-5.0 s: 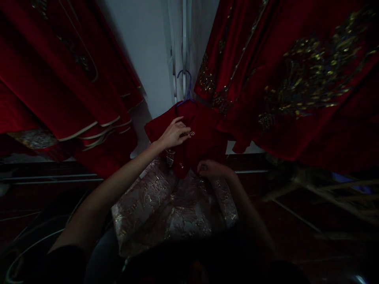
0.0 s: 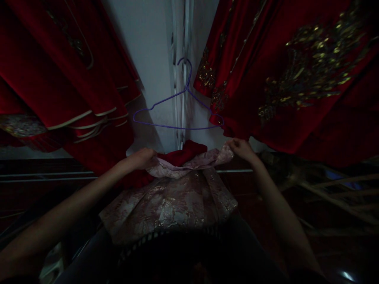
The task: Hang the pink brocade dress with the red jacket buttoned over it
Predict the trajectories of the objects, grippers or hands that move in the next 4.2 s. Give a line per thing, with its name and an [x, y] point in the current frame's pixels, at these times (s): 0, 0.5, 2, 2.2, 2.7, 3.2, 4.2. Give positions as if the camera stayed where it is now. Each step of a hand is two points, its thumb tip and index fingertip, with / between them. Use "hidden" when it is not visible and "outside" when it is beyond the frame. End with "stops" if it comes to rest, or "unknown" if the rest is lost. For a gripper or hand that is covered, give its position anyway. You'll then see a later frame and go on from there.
pink brocade dress: [179, 193] [179, 194] [181, 195] [181, 194] [181, 190] [178, 183] [179, 181]
left hand: [157, 161]/[156, 162] [164, 171]/[165, 173] [176, 151]/[176, 151] [180, 150]/[180, 149] [170, 138]/[168, 136] [141, 128]/[142, 128] [137, 125]/[139, 124]
right hand: [228, 143]/[227, 145] [225, 149]/[224, 150] [233, 125]/[231, 126] [222, 116]/[222, 118] [215, 113]/[213, 116] [219, 108]/[218, 115] [220, 107]/[220, 114]

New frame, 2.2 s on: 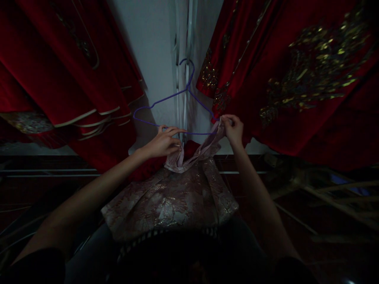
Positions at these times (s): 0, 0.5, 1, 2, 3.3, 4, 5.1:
pink brocade dress: [181, 193] [180, 190] [177, 182] [178, 180] [178, 183] [180, 183] [179, 188]
small red jacket: [154, 166] [154, 166] [154, 166] [154, 166] [147, 162] [147, 156] [165, 130]
purple plastic hanger: [184, 106] [185, 104] [186, 105] [187, 104] [189, 104] stops
left hand: [180, 149]/[181, 149] [170, 138]/[169, 136] [143, 127]/[144, 127] [139, 125]/[140, 124] [154, 158]/[152, 155] [159, 143]/[159, 143] [179, 86]/[175, 96]
right hand: [223, 117]/[223, 119] [216, 114]/[214, 116] [220, 109]/[219, 115] [221, 108]/[221, 115] [220, 108]/[221, 116] [220, 108]/[221, 116] [216, 106]/[216, 116]

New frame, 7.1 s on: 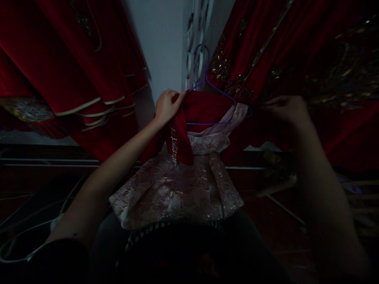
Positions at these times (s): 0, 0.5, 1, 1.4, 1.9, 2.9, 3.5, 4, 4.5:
small red jacket: [192, 117] [195, 116] [194, 117] [197, 119] [197, 117] [197, 123] stops
purple plastic hanger: [205, 95] [211, 80] stops
left hand: [186, 91]/[179, 103] [188, 112]/[183, 116] [178, 111]/[174, 109] [181, 113]/[178, 113] [181, 114]/[178, 112] [192, 122]/[182, 121] [195, 126]/[196, 123] [195, 127]/[197, 124] [199, 129]/[199, 127]
right hand: [263, 109]/[267, 105] [237, 111]/[242, 107] [256, 127]/[257, 120] [198, 119]/[199, 116] [228, 113]/[230, 107] [205, 125]/[205, 119] [204, 124]/[202, 120] stops

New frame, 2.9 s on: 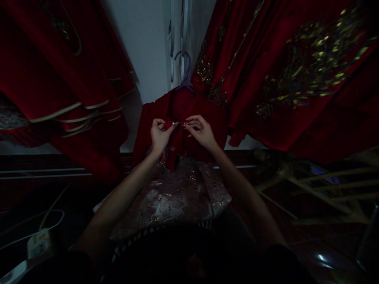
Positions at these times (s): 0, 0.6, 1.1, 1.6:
left hand: [177, 124]/[166, 123] [179, 128]/[180, 125] [179, 129]/[181, 126] [183, 131]/[183, 129]

